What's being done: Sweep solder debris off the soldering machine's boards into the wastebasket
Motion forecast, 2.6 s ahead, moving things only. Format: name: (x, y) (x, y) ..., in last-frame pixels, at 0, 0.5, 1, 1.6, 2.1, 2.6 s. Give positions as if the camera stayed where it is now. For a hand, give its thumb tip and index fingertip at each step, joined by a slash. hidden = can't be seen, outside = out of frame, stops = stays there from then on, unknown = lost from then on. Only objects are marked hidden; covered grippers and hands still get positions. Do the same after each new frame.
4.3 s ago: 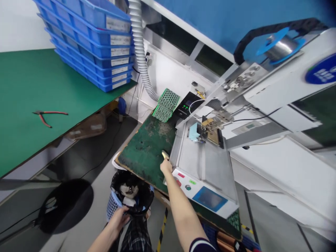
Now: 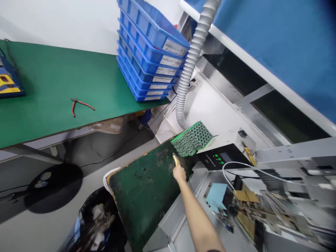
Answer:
blue wastebasket with black liner: hidden (96, 228) (82, 238) (86, 232) (88, 232) (90, 231)
yellow-handled brush: (176, 160) (127, 206) (104, 215) (144, 185) (179, 179) (133, 214)
right hand: (172, 171)/(174, 167) (140, 218)/(136, 201) (120, 217)/(116, 201) (148, 205)/(149, 192) (176, 187)/(177, 188) (138, 230)/(140, 214)

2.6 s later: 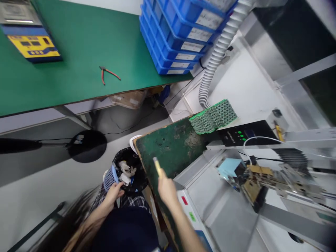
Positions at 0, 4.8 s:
blue wastebasket with black liner: (125, 173) (142, 229)
yellow-handled brush: (158, 167) outside
left hand: (123, 182)/(122, 184) (134, 239)/(127, 245)
right hand: (162, 176)/(162, 168) outside

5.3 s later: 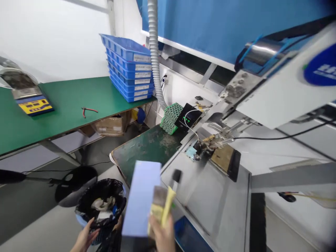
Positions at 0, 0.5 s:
blue wastebasket with black liner: (102, 207) (107, 197)
yellow-handled brush: (171, 194) (153, 154)
flat pale blue box: (142, 198) (142, 152)
left hand: (96, 217)/(95, 221) (96, 212)/(96, 211)
right hand: (153, 218)/(162, 204) (143, 160)/(149, 161)

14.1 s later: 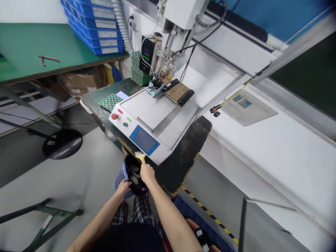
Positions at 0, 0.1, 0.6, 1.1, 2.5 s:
blue wastebasket with black liner: (131, 176) (131, 176) (148, 188) (153, 188) (149, 188)
yellow-handled brush: (141, 157) (141, 160) (189, 172) (192, 155) (151, 187)
left hand: (131, 182)/(132, 181) (132, 183)/(132, 181) (140, 194)/(140, 192) (146, 195)/(145, 196) (146, 193)/(145, 194)
right hand: (144, 169)/(143, 160) (144, 174)/(143, 165) (187, 183)/(189, 176) (191, 164)/(191, 158) (162, 196)/(157, 186)

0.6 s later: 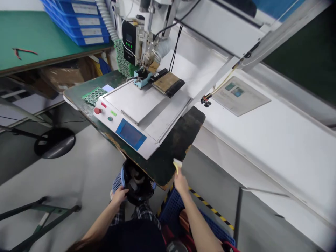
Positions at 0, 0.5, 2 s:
yellow-handled brush: (177, 165) (181, 148) (137, 182)
right hand: (175, 176)/(178, 169) (180, 157)/(180, 151) (149, 191)/(144, 181)

